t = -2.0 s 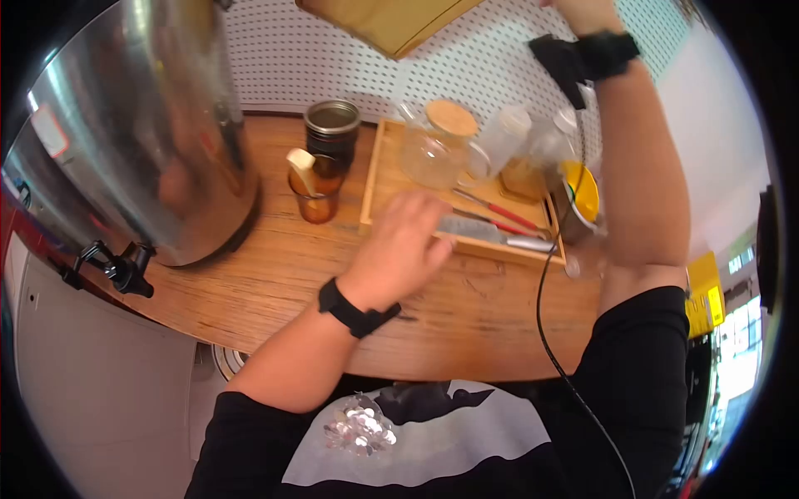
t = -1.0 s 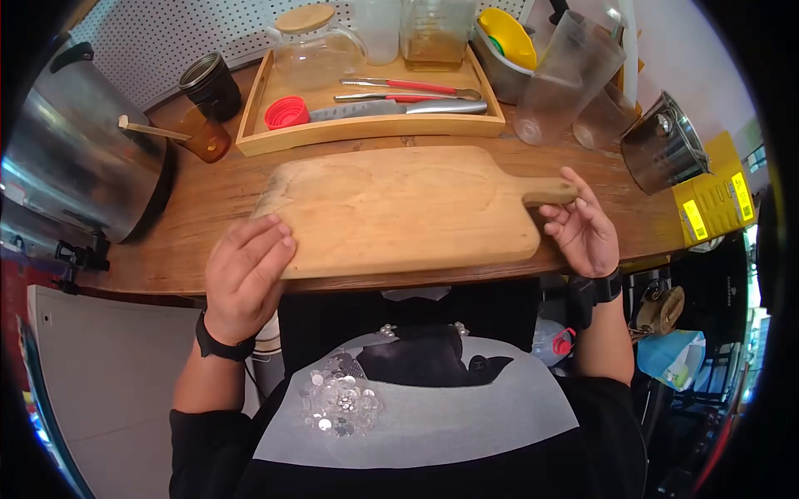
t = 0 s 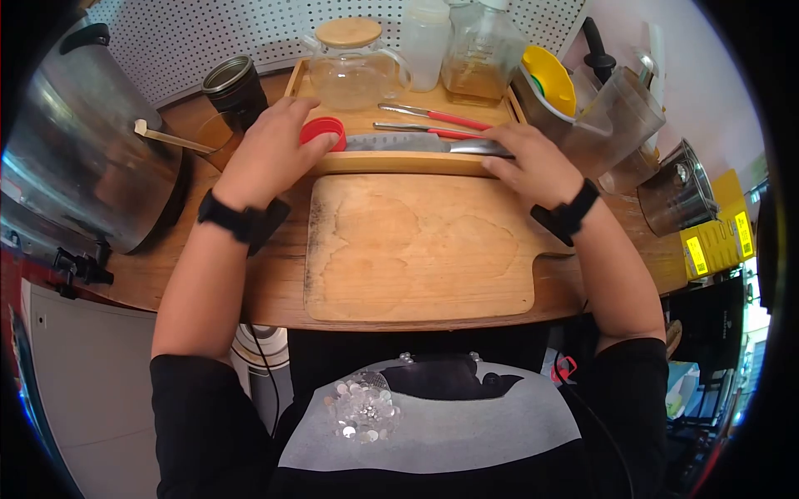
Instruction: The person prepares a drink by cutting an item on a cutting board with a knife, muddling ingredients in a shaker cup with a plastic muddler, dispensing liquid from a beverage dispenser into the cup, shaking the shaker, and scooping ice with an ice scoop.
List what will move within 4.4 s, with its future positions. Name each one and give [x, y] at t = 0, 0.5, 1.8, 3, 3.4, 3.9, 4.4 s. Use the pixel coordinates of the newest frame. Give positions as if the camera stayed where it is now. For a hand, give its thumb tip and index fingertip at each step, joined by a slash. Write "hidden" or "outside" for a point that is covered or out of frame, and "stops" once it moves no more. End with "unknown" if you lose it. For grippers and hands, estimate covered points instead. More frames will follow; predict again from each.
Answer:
red plastic cap: [323, 133] [332, 136] [373, 253] [362, 246] [362, 245] [361, 249] [340, 256]
steel kitchen knife: [424, 145] [423, 146] [421, 133] [411, 268] [410, 278] [431, 184] [418, 139]
left hand: [332, 140]/[320, 104] [339, 150]/[331, 109] [385, 278]/[373, 212] [388, 272]/[346, 227] [381, 273]/[342, 232] [378, 272]/[344, 220] [357, 287]/[332, 223]
right hand: [492, 161]/[491, 137] [474, 148]/[477, 137] [469, 135]/[475, 133] [471, 320]/[450, 312] [458, 325]/[448, 315] [492, 246]/[479, 203] [472, 155]/[457, 130]

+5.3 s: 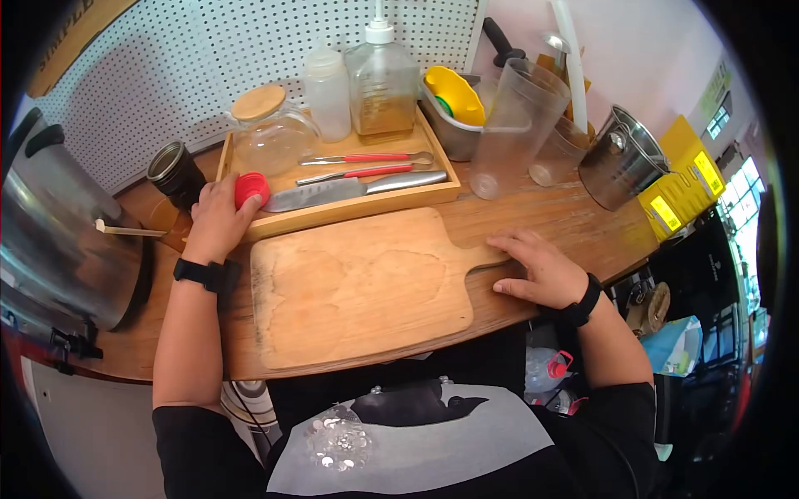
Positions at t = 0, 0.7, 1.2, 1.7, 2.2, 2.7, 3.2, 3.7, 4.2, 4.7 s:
wooden cutting board: [360, 287] [364, 291] [362, 302] [236, 109] [131, 104] [160, 114] [165, 110] stops
yellow citrus juicer: [454, 96] [454, 96] [454, 96] [454, 96] [454, 96] [454, 96] [454, 96] [454, 96] [463, 104] [463, 71]
left hand: [254, 198]/[232, 174] [332, 379]/[332, 316] [284, 347]/[284, 311] [201, 261]/[173, 209] [190, 278]/[167, 244] [197, 288]/[177, 252] [192, 275]/[179, 243] [248, 246]/[254, 213] [456, 89]/[464, 81] [457, 44]/[455, 43]
right hand: [500, 284]/[491, 244] [518, 281]/[512, 248] [588, 220]/[522, 160] [390, 69]/[390, 63] [147, 46]/[165, 38] [165, 88]/[185, 78] [183, 97]/[198, 80] [594, 103]/[597, 91] [573, 161]/[580, 147] [581, 170]/[587, 165]

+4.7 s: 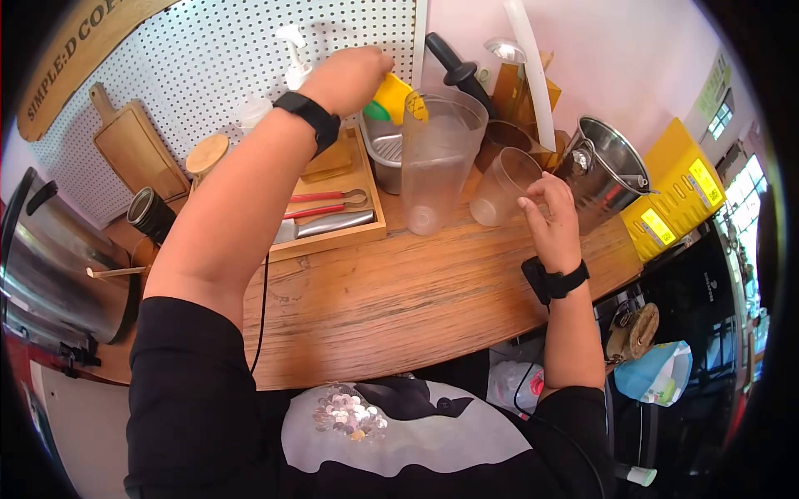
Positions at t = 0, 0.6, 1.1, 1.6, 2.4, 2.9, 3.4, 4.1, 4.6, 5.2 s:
yellow citrus juicer: [395, 100] [379, 28] [234, 265] [261, 278] [258, 285] [258, 285] [258, 285] [244, 284] [239, 294] [239, 294]
short clear plastic cup: [504, 187] [446, 264] hidden hidden hidden hidden hidden hidden hidden hidden
translucent shaker strainer lid: hidden [407, 140] [407, 140] [407, 140] [417, 137] [413, 110] [449, 54] [191, 272] [192, 277] [227, 270]
left hand: [379, 74]/[380, 72] [274, 9]/outside [183, 290]/[176, 278] [206, 308]/[205, 298] [165, 298]/[149, 275] [164, 298]/[150, 273] [169, 301]/[154, 271] [220, 338]/[206, 242] [224, 316]/[177, 208] [239, 265]/[237, 226]
right hand: [525, 201]/[533, 195] [473, 284]/[479, 269] [290, 311]/[266, 292] [541, 175]/[532, 164] [405, 139]/[416, 117] [419, 116]/[419, 77] [478, 68]/[473, 45] [251, 307]/[198, 222] [273, 307]/[286, 174] [295, 324]/[283, 218]

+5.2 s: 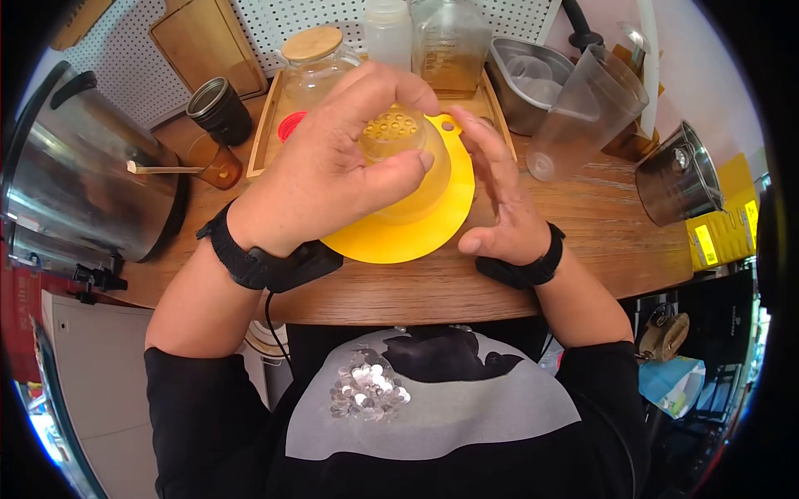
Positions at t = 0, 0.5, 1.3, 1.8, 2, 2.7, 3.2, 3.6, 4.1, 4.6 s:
yellow citrus juicer: [397, 193] [397, 193] [356, 182] [379, 189] [380, 187] [379, 186] [381, 185] [378, 184] stops
translucent shaker strainer lid: [399, 160] [380, 160] [373, 163] [340, 166] [368, 171] [376, 169] [367, 167] [380, 165] [371, 167] [362, 164]
left hand: [413, 158]/[429, 105] [321, 125]/[326, 66] [307, 254]/[335, 113] [333, 249]/[347, 128] [331, 256]/[349, 128] [328, 245]/[348, 131] [332, 243]/[348, 132] [332, 241]/[348, 131] [333, 237]/[342, 129] [333, 234]/[342, 128]
right hand: [450, 249]/[459, 119] [395, 178]/[338, 111] [410, 223]/[351, 133] [388, 198]/[305, 141] [407, 211]/[346, 153] [407, 213]/[362, 141] [425, 212]/[324, 165] [388, 197]/[368, 123] [398, 199]/[339, 144] [420, 204]/[324, 143]

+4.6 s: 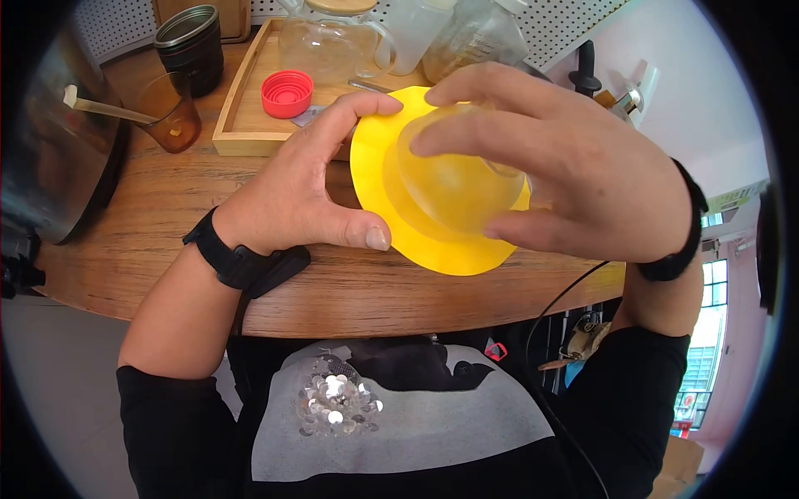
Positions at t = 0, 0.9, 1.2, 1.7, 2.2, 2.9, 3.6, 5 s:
translucent shaker strainer lid: [462, 167] [458, 153] [479, 157] [465, 149] [461, 160] [458, 150] [464, 151] [468, 153]
right hand: [504, 226]/[440, 129] [465, 205]/[465, 98] [508, 228]/[467, 85] [475, 193]/[467, 77] [460, 187]/[466, 86] [494, 194]/[456, 113] [468, 204]/[454, 101] [417, 181]/[473, 90]

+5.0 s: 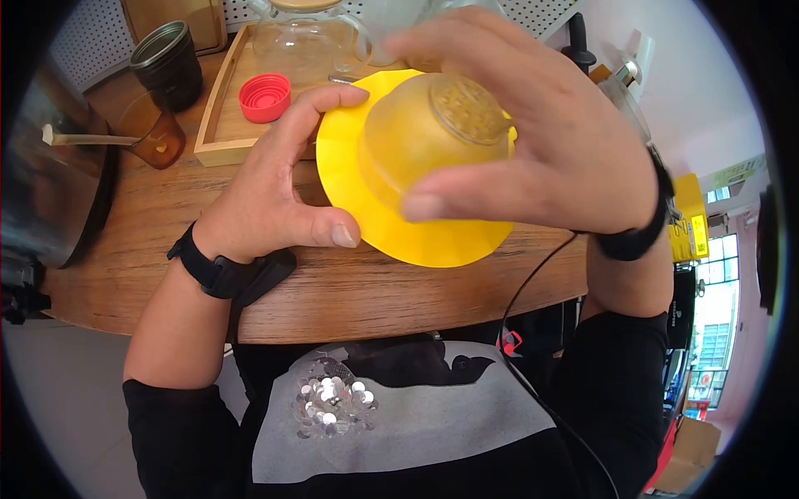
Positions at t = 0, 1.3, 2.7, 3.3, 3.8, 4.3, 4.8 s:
translucent shaker strainer lid: [436, 140] [432, 148] [431, 148] [428, 149] [428, 154] [444, 146] [433, 145]
right hand: [376, 179]/[438, 69] [476, 209]/[428, 68] [396, 122]/[455, 87] [400, 171]/[450, 89] [353, 183]/[398, 54] [491, 181]/[475, 60] [461, 206]/[408, 71]

